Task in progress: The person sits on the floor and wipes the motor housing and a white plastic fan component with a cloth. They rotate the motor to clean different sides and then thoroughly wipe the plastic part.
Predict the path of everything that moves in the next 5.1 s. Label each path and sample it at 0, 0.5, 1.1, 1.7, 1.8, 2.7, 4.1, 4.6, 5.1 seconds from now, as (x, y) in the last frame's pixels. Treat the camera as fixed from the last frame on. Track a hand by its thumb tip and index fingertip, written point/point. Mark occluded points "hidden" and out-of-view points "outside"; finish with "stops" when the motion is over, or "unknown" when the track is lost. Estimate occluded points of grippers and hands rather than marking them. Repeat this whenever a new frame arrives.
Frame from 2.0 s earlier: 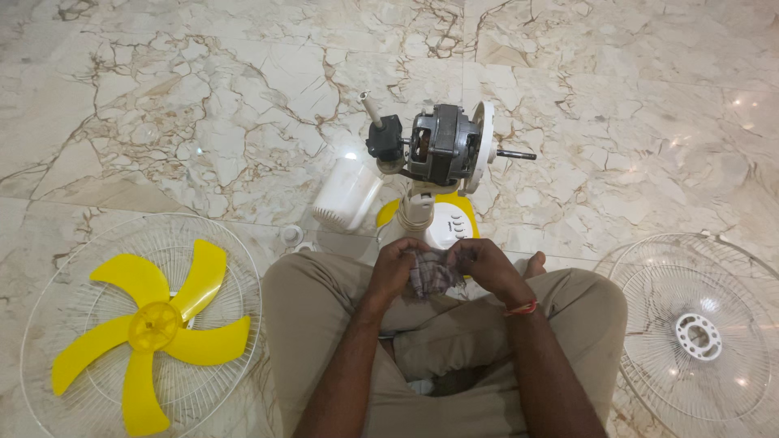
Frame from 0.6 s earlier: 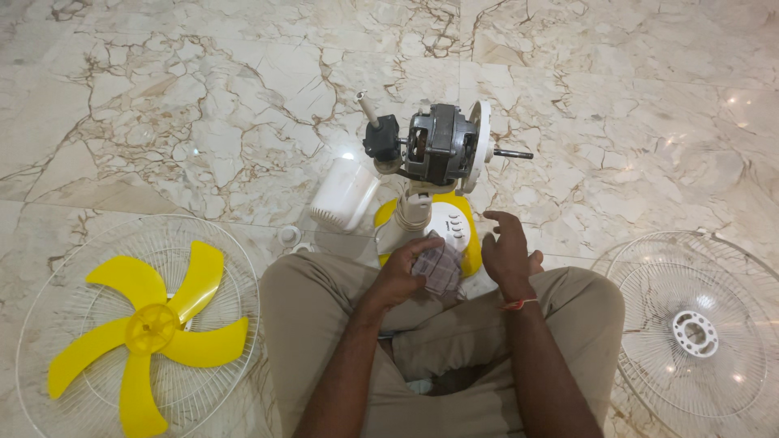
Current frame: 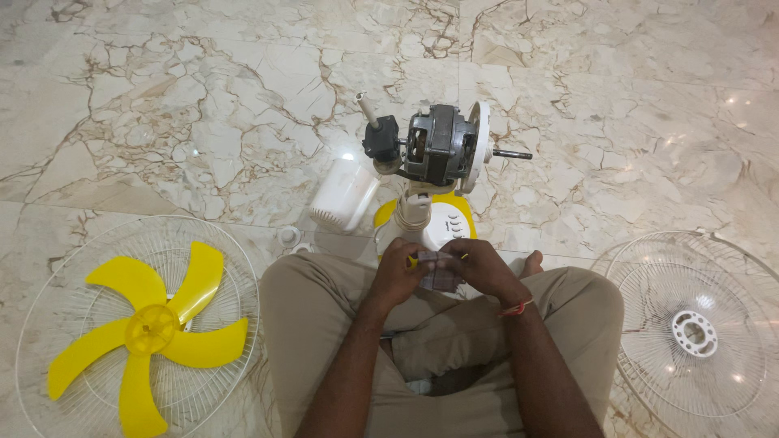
purple checked cloth: (439, 270) (463, 221) (407, 230) (418, 255) (381, 230) (389, 227) (389, 231) (387, 241) (415, 247)
left hand: (431, 265)/(427, 253) (396, 233)/(395, 231) (398, 240)/(395, 219) (414, 257)/(404, 249) (381, 231)/(371, 229) (392, 245)/(387, 242) (396, 248)/(394, 237) (407, 262)/(385, 240) (456, 298)/(460, 295)
right hand: (441, 263)/(443, 257) (467, 220)/(469, 208) (417, 246)/(406, 220) (432, 248)/(432, 240) (445, 238)/(444, 230) (434, 255)/(437, 238) (433, 253)/(439, 244) (435, 250)/(440, 242) (435, 243)/(439, 240)

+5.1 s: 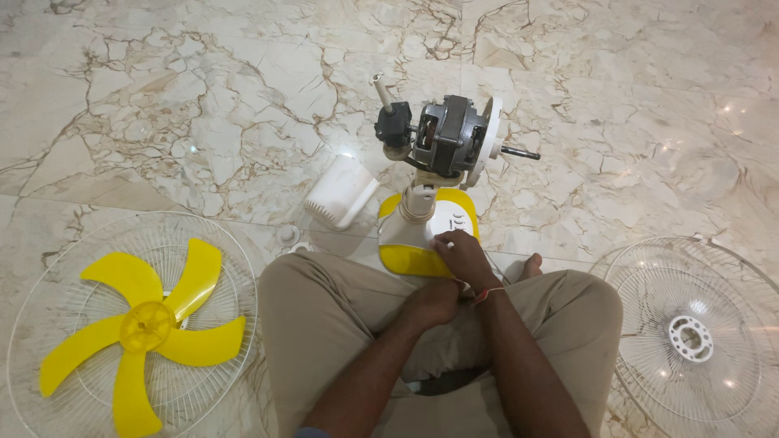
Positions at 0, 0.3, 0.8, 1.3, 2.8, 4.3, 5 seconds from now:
purple checked cloth: (414, 247) (435, 251) (481, 214) (436, 214) (442, 238) hidden (446, 254)
table fan body with exposed motor and yellow base: (436, 175) (434, 175) (435, 174) (435, 173) (438, 177) (445, 190) (438, 186)
left hand: (454, 298)/(458, 296) (425, 249)/(425, 246) (437, 233)/(394, 216) (429, 229)/(396, 205) (419, 234)/(409, 198) (415, 234)/(411, 191) (408, 232)/(398, 192)
right hand: (434, 244)/(438, 241) (430, 249)/(430, 248) (485, 215)/(492, 208) (439, 220)/(438, 214) (447, 237)/(450, 235) (445, 274)/(450, 275) (457, 236)/(452, 236)

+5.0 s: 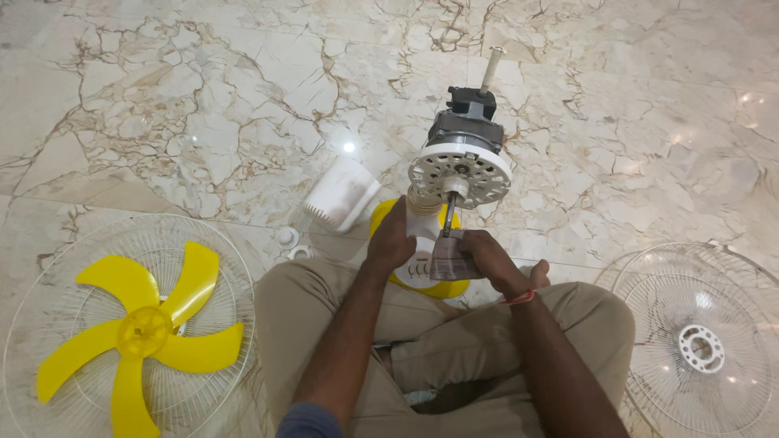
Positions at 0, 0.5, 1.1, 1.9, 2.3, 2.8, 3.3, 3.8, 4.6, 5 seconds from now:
purple checked cloth: (452, 258) (496, 223) (511, 222) (471, 242) (493, 220) (496, 220) (495, 220) (533, 208) (516, 238) (494, 260)
left hand: (413, 235)/(404, 194) (403, 198)/(400, 185) (483, 268)/(483, 223) (400, 240)/(402, 226) stops
right hand: (464, 240)/(459, 239) (508, 204)/(507, 202) (507, 222)/(521, 205) (483, 222)/(486, 215) (482, 234)/(499, 217) (495, 215)/(509, 200) (514, 203)/(512, 211) (525, 216)/(545, 209) (518, 244)/(524, 230) (517, 214)/(495, 235)

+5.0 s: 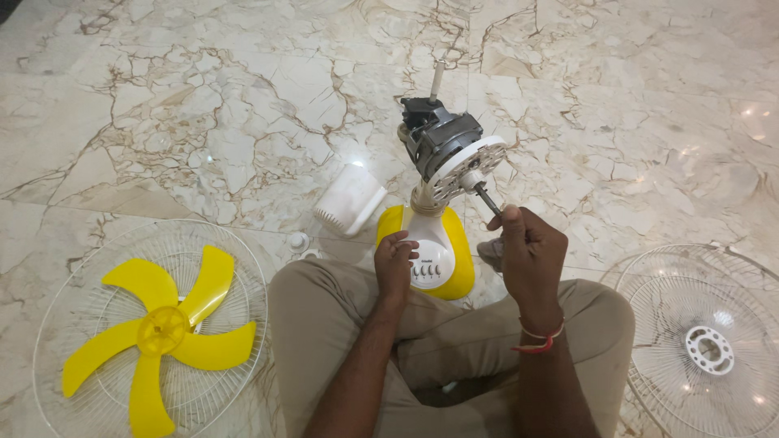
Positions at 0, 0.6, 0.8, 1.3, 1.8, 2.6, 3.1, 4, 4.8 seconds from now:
purple checked cloth: (492, 251) (498, 244) (499, 238) (478, 203) (521, 232) (498, 191) (537, 171) (448, 162) (484, 201)
left hand: (408, 247)/(406, 235) (408, 246)/(407, 234) (409, 247)/(407, 235) (409, 248)/(408, 236) (408, 248)/(407, 236) (487, 200)/(492, 213) (455, 208)/(472, 217) (454, 210)/(466, 220) (429, 179)/(417, 166)
right hand: (510, 206)/(492, 228) (489, 221)/(492, 221) (519, 207)/(501, 210) (479, 221)/(479, 195) (526, 234)/(525, 213) (498, 200)/(490, 181) (546, 168)/(546, 151) (471, 171)/(449, 153) (487, 211)/(485, 190)

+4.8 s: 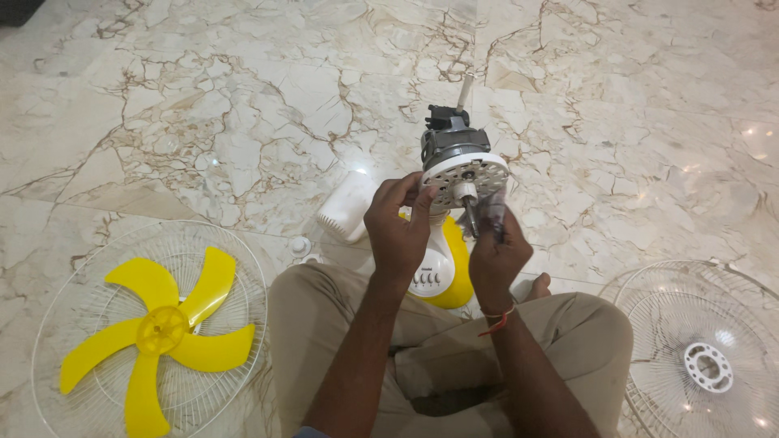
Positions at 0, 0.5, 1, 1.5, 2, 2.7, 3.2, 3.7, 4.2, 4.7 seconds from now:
purple checked cloth: (487, 209) (445, 254) (392, 155) (443, 155) (422, 223) (424, 205) (428, 233) (433, 223) (409, 227) (444, 261)
left hand: (433, 186)/(422, 173) (433, 212)/(420, 195) (379, 181)/(372, 170) (423, 213)/(440, 165) (402, 235)/(407, 209) (423, 235)/(420, 203) (418, 233)/(417, 219) (429, 243)/(424, 214) (397, 211)/(399, 229) (434, 250)/(433, 236)
right hand: (489, 219)/(487, 198) (448, 255)/(442, 240) (499, 217)/(478, 209) (479, 219)/(469, 233) (482, 218)/(471, 232) (477, 219)/(468, 234) (480, 219)/(470, 233) (484, 216)/(473, 233) (487, 216)/(474, 234) (448, 249)/(447, 239)

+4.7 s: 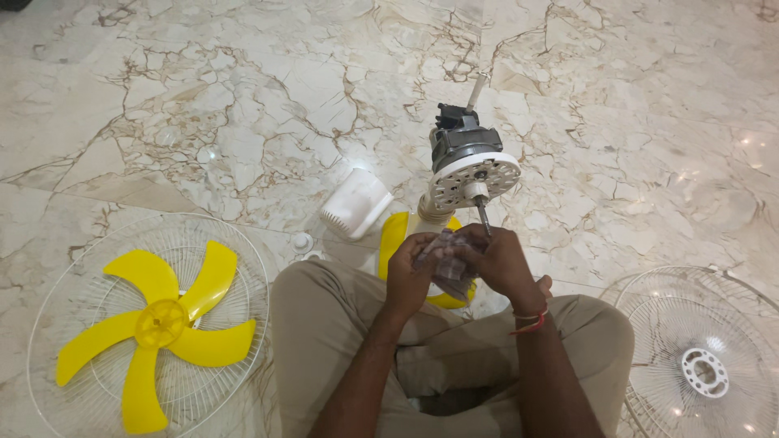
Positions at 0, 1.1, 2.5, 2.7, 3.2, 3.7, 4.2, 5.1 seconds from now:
purple checked cloth: (448, 262) (493, 217) (501, 222) (501, 225) (486, 234) (481, 238) (480, 237) (484, 246)
table fan body with exposed motor and yellow base: (452, 190) (452, 190) (448, 204) (456, 203) (459, 204) (457, 203) (458, 204) (469, 210)
left hand: (438, 251)/(437, 237) (428, 254)/(433, 255) (448, 219)/(446, 193) (451, 212)/(455, 198) (475, 231)/(473, 210) (468, 236)/(467, 202) (468, 233)/(469, 203) (474, 252)/(483, 213)
right hand: (452, 250)/(452, 240) (493, 209)/(494, 204) (505, 217)/(504, 213) (498, 218)/(497, 206) (470, 230)/(479, 213) (466, 234)/(482, 212) (463, 234)/(481, 213) (480, 250)/(486, 232)

